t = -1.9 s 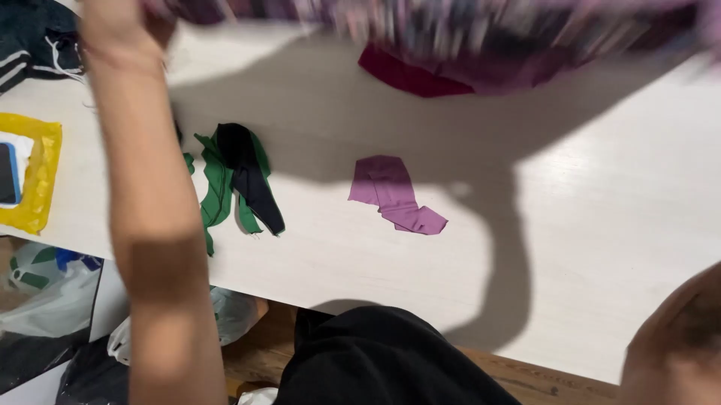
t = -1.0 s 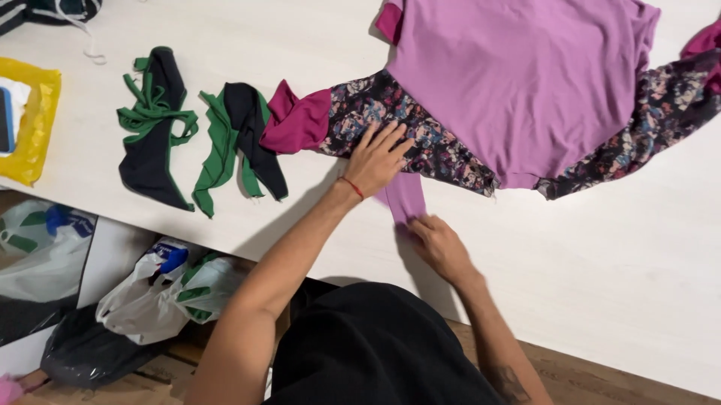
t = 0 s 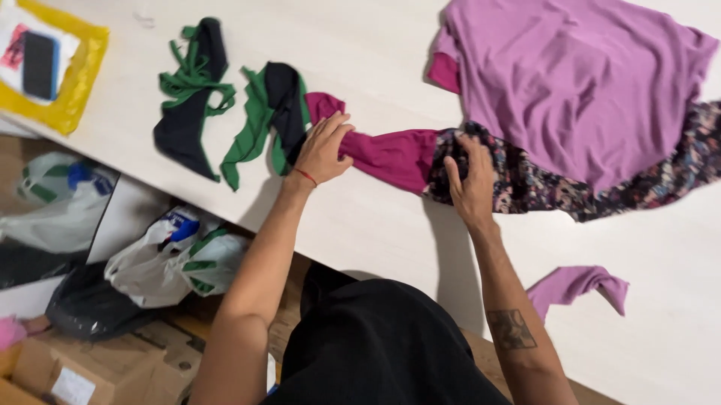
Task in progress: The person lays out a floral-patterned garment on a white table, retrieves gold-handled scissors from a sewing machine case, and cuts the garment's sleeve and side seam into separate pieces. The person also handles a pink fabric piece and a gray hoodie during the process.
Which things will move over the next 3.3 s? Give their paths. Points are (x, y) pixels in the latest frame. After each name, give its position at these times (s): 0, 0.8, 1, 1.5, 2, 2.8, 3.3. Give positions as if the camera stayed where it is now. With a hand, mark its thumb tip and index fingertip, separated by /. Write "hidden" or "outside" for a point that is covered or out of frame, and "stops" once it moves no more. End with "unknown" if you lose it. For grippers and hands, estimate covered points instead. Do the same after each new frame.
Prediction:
lilac top with floral and magenta sleeves: (575, 113) (590, 110) (553, 104) stops
black bikini top with green ties: (194, 99) (194, 99) (187, 103) (120, 64) (88, 43) stops
black and green bikini bottom: (270, 116) (265, 114) (244, 111) (150, 72) (105, 36) stops
floral fabric with gray reverse side: outside outside outside outside outside (266, 18) (292, 74)
left hand: (350, 155)/(355, 127) (321, 152)/(304, 117) (274, 133)/(267, 106) (184, 100)/(171, 82) outside (283, 109)/(295, 108) (214, 91)/(217, 91)
right hand: (450, 158)/(462, 140) (508, 186)/(536, 139) (460, 195)/(475, 162) (373, 193)/(384, 182) (333, 165)/(344, 152) (337, 88)/(351, 88) (319, 117)/(324, 73)

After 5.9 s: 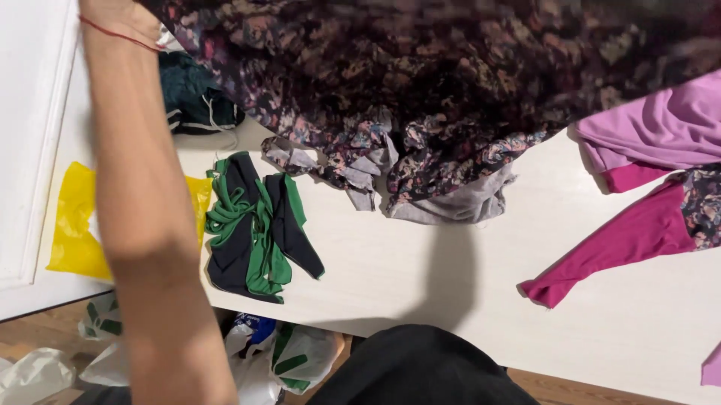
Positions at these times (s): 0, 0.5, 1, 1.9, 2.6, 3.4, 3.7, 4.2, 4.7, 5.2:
lilac top with floral and magenta sleeves: (665, 152) (665, 152) (665, 152) (665, 152) (665, 152) (665, 152) (665, 152) (718, 179) (719, 175) (670, 175)
floral fabric with gray reverse side: hidden hidden (409, 125) (426, 174) (418, 152) (406, 150) (408, 165) (419, 168) (433, 178) (414, 166)

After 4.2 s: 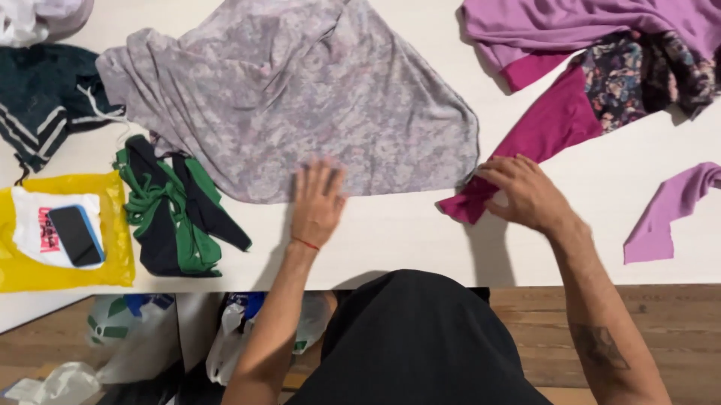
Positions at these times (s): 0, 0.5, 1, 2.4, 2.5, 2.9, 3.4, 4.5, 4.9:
lilac top with floral and magenta sleeves: (603, 45) (619, 42) (584, 50) stops
floral fabric with gray reverse side: (304, 107) (300, 108) (291, 103) (272, 103) stops
left hand: (346, 193)/(342, 167) (422, 176)/(435, 170) (448, 90)/(442, 97) (311, 100)/(325, 103) (312, 106)/(324, 110) (344, 153)/(341, 148) (332, 159)/(323, 162) (408, 237)/(402, 187) (573, 338)/(569, 296)
right hand: (486, 202)/(478, 176) (515, 192)/(525, 192) (478, 177)/(496, 174) (332, 199)/(335, 192) (330, 204)/(331, 190) (393, 203)/(385, 192) (374, 223)/(372, 192) (413, 233)/(441, 188) (608, 360)/(636, 320)

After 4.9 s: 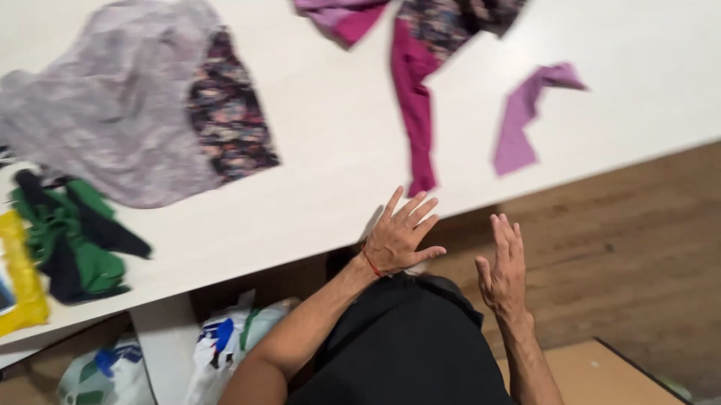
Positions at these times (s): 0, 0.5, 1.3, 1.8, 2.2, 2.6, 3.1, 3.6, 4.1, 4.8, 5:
left hand: (447, 252)/(438, 215) (610, 260)/(595, 247) outside outside outside outside outside outside outside outside outside
right hand: (473, 261)/(493, 217) (710, 275)/outside outside outside outside outside outside outside outside outside outside

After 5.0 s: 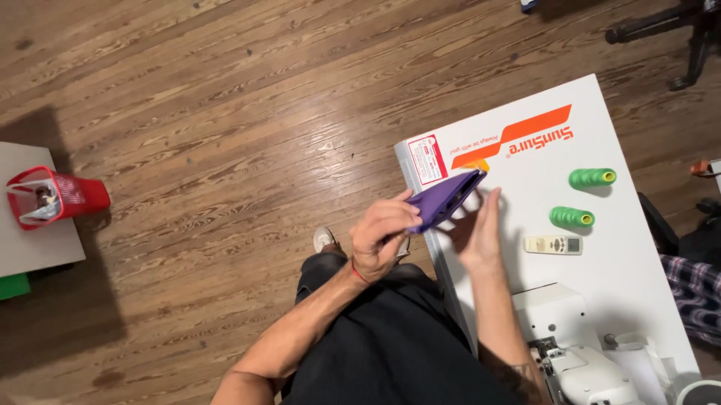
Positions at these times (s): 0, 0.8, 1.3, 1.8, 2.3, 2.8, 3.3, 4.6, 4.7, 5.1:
purple zippered pouch: (445, 200) (426, 214) (427, 204) (425, 195) (434, 193) (456, 199) (453, 192) (458, 192) (473, 188) (488, 186)
gold-handled scissors: hidden hidden hidden hidden hidden (472, 217) (472, 219) (539, 241) (552, 236) (537, 222)
left hand: (410, 225)/(420, 220) (445, 214)/(417, 158) (422, 201)/(414, 149) (429, 199)/(394, 151) (440, 198)/(410, 150) (461, 193)/(453, 160) (470, 202)/(468, 166) (454, 201)/(458, 198) (471, 198)/(480, 185) (495, 220)/(506, 201)
right hand: (497, 182)/(468, 175) (450, 206)/(438, 181) (437, 222)/(446, 209) (434, 241)/(438, 219) (446, 236)/(454, 237) (485, 204)/(479, 222) (449, 232)/(478, 224) (559, 272)/(542, 294) (577, 275)/(555, 292) (516, 261)/(533, 264)

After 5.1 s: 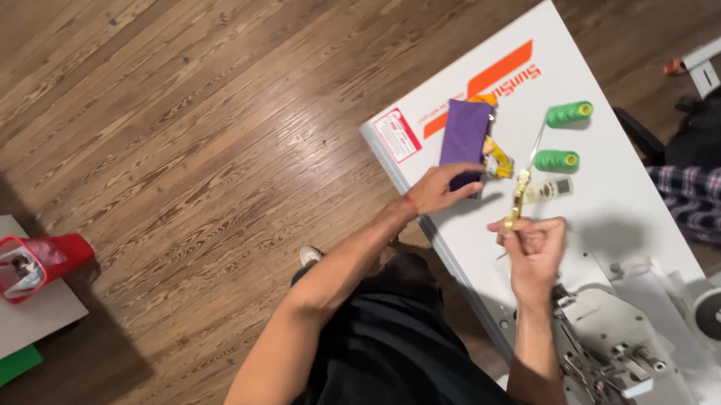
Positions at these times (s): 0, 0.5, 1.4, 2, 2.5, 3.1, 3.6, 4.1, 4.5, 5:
gold-handled scissors: (522, 182) (177, 281) outside outside outside outside outside outside outside outside
left hand: (478, 188)/(485, 165) (190, 283)/(187, 276) outside outside outside outside outside outside outside outside
right hand: (508, 228)/(526, 227) (201, 303)/(208, 294) outside outside outside outside outside outside outside outside

